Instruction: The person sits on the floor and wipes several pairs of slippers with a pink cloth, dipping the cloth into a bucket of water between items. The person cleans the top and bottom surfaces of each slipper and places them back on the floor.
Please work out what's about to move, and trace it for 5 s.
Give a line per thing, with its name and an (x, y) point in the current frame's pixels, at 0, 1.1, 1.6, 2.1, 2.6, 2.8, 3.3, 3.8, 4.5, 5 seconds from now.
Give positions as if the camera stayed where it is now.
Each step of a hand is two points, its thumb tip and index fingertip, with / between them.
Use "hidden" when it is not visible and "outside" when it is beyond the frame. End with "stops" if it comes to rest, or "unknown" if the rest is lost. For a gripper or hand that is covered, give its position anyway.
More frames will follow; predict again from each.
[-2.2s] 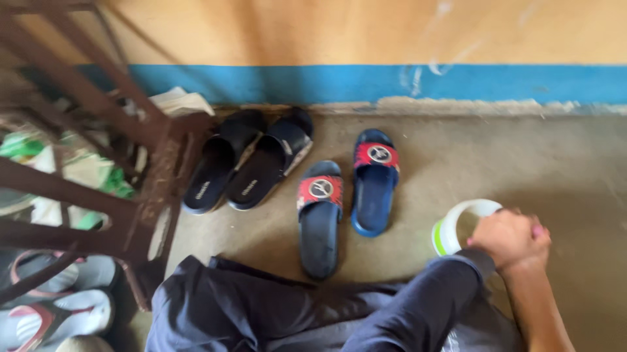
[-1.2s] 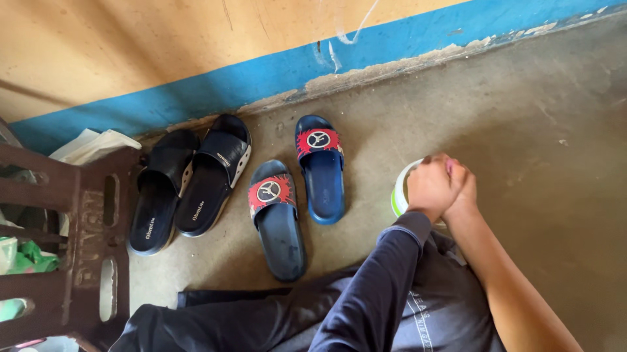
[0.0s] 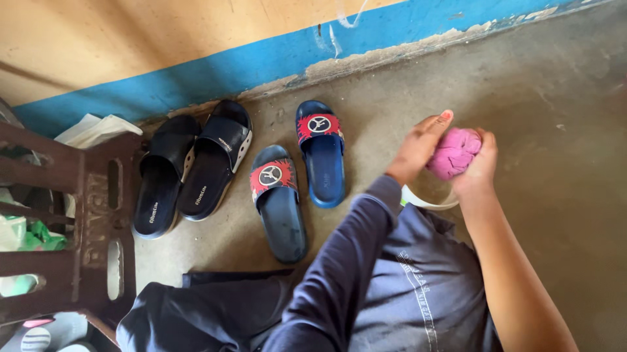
pink cloth: (455, 154) (263, 173) (275, 175) (263, 153) (238, 180) (240, 190) (249, 194) (253, 161) hidden hidden
blue slide with red strap: (279, 203) (279, 203) (276, 204) (289, 197) (294, 195) (290, 195) (289, 191) (297, 195) (301, 195) (292, 189)
left hand: (451, 114)/(456, 120) (258, 164)/(252, 148) (283, 178)/(275, 165) (268, 151)/(263, 144) (245, 177)/(231, 168) (253, 193)/(238, 184) (258, 192)/(245, 184) (256, 159)/(250, 151) (291, 156)/(291, 152) (307, 178)/(307, 164)
right hand: (485, 128)/(472, 131) (288, 170)/(268, 170) (291, 168)/(265, 160) (296, 174)/(275, 166) (290, 168)/(271, 167) (287, 166)/(266, 167) (276, 164)/(256, 176) (278, 169)/(268, 171) (280, 178)/(272, 177) (273, 182)/(266, 180)

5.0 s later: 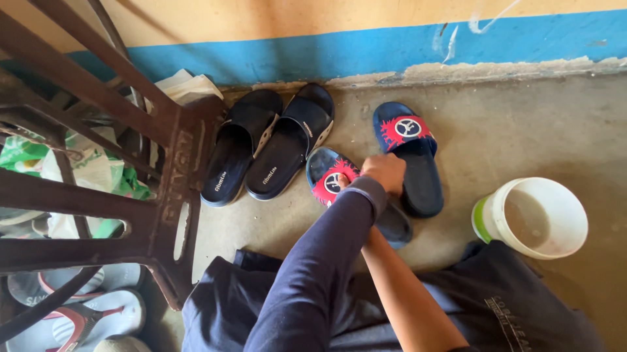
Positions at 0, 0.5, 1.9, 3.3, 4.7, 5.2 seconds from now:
pink cloth: hidden (356, 172) (370, 162) (339, 194) (331, 196) (332, 165)
blue slide with red strap: (359, 197) (370, 208) (374, 203) (362, 204) (371, 200) (374, 203)
left hand: (393, 194)/(394, 179) (352, 168)/(355, 154) (367, 153)/(361, 150) (341, 195)/(337, 188) (324, 201)/(326, 195) (330, 165)/(331, 158)
right hand: (345, 186)/(337, 182) (346, 184)/(345, 170) (374, 174)/(354, 164) (367, 172)/(339, 172) (354, 180)/(362, 181) (352, 183)/(360, 183)

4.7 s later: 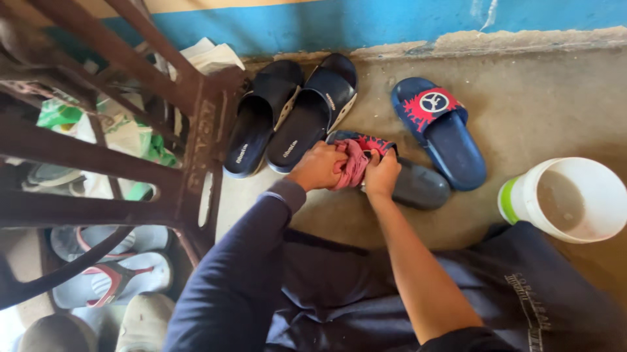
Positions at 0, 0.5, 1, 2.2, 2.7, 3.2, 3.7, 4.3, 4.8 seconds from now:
pink cloth: (350, 164) (352, 134) (348, 147) (355, 143) (353, 151) (337, 147) (325, 171) (364, 160) (367, 189)
blue slide with red strap: (390, 171) (393, 174) (392, 179) (394, 180) (390, 184) (383, 173) (358, 159) stops
left hand: (343, 169)/(345, 164) (350, 134)/(351, 126) (344, 152)/(343, 141) (347, 126)/(342, 124) (337, 147)/(339, 149) (329, 138)/(319, 132) (339, 148)/(332, 135) (375, 167)/(367, 152) (366, 204)/(370, 181)
right hand: (374, 151)/(382, 152) (372, 153)/(380, 154) (374, 152)/(380, 154) (370, 163)/(375, 163) (369, 167)/(374, 168) (388, 151)/(383, 151) (386, 136)/(388, 127) (369, 125)/(380, 114) (368, 129)/(379, 124)

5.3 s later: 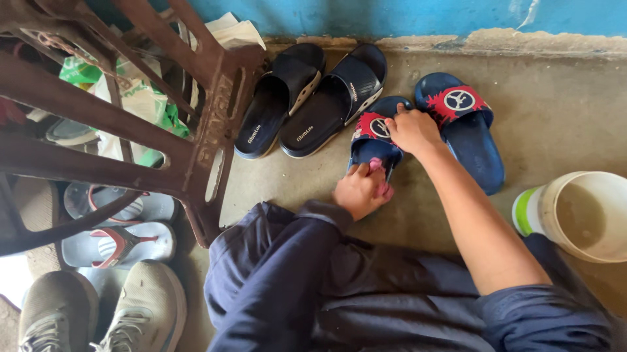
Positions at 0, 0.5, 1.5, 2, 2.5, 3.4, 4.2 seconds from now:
pink cloth: (379, 180) (374, 162) (362, 178) (348, 159) (348, 185) (369, 145) (387, 215)
blue slide with red strap: (376, 151) (379, 148) (376, 152) (376, 147) (379, 155) (404, 170) (402, 168)
left hand: (388, 197)/(382, 178) (398, 156)/(394, 154) (382, 189)/(384, 170) (386, 160)/(386, 143) (357, 166)/(350, 164) (380, 124)/(376, 120) (384, 188)/(381, 189)
right hand: (387, 119)/(400, 107) (391, 115)/(403, 107) (387, 122)/(394, 121) (387, 128)/(398, 131) (393, 137)/(398, 118) (403, 153)/(398, 132) (407, 146)/(411, 129)

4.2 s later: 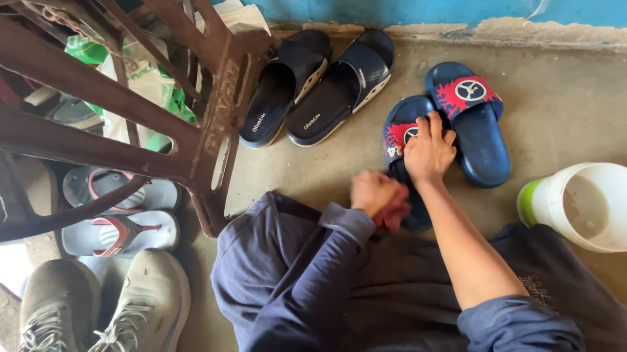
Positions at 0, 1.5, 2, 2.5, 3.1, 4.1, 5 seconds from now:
pink cloth: (394, 207) (366, 178) (387, 151) (366, 196) (360, 156) (373, 146) (375, 205)
blue slide with red strap: (409, 160) (422, 173) (425, 164) (425, 146) (429, 136) (420, 175) (408, 172)
blue slide with red strap: (469, 123) (510, 123) (526, 126) stops
left hand: (392, 180)/(388, 181) (385, 173)/(371, 130) (404, 153)/(397, 135) (377, 204)/(372, 199) (368, 154)/(355, 134) (378, 125)/(366, 113) (384, 187)/(380, 186)
right hand: (416, 138)/(420, 121) (451, 150)/(467, 146) (408, 200)/(409, 130) (401, 178)/(410, 111) (392, 156)/(427, 98) (403, 177)/(400, 124) (392, 171)/(404, 118)

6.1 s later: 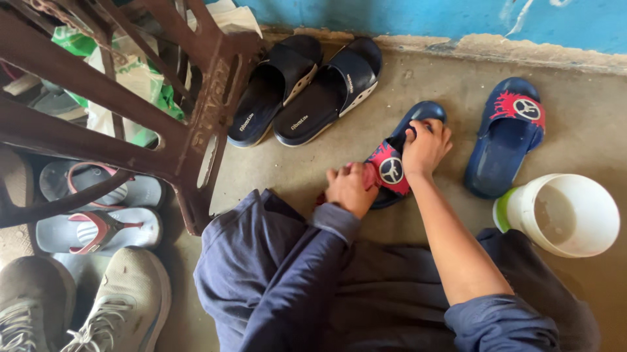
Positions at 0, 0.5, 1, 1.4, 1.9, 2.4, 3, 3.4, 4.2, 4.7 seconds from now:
pink cloth: (361, 179) (379, 208) (357, 186) (343, 169) (337, 167) (357, 193) (360, 162) (359, 156) stops
blue slide with red strap: (404, 158) (401, 162) (395, 156) (399, 159) (397, 156) (399, 152) (391, 139) (391, 128) (397, 122) (396, 115)
left hand: (373, 187)/(361, 166) (393, 211)/(397, 202) (368, 190)/(371, 175) (356, 172)/(353, 155) (354, 170)/(350, 156) (366, 200)/(355, 191) (365, 174)/(354, 146) (366, 171)/(352, 142) (366, 168)/(352, 141) (363, 166)/(350, 139)
right hand: (406, 133)/(412, 124) (406, 136)/(410, 129) (415, 153)/(410, 130) (413, 176)/(406, 132) (402, 167)/(404, 127) (400, 161)/(423, 135) (400, 137)/(410, 156) (400, 129)/(408, 142) (415, 124)/(411, 136) (412, 120)/(410, 125)

